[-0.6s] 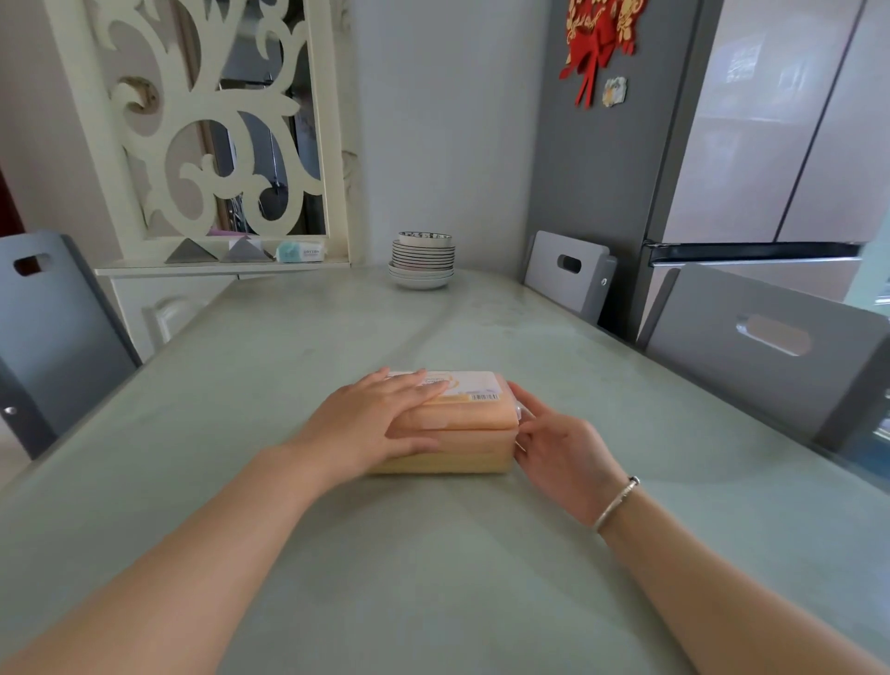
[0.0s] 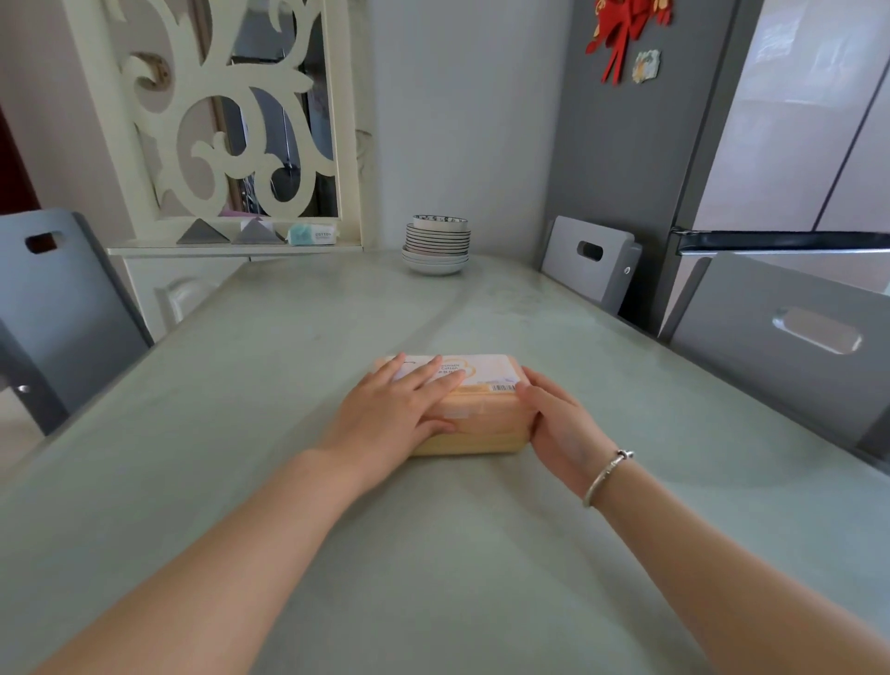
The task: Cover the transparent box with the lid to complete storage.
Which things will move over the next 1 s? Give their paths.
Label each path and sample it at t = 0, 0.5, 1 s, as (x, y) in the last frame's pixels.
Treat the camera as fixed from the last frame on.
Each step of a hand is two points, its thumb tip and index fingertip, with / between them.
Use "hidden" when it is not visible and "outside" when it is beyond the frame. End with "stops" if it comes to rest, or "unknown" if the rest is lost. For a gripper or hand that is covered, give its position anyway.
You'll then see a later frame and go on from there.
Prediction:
orange translucent plastic box with labeled lid: (456, 404) (461, 395) (543, 354)
left hand: (459, 415)/(468, 356) (456, 412)/(436, 343) (540, 368)/(526, 321)
right hand: (514, 388)/(495, 371) (523, 368)/(526, 361) (595, 333)/(585, 336)

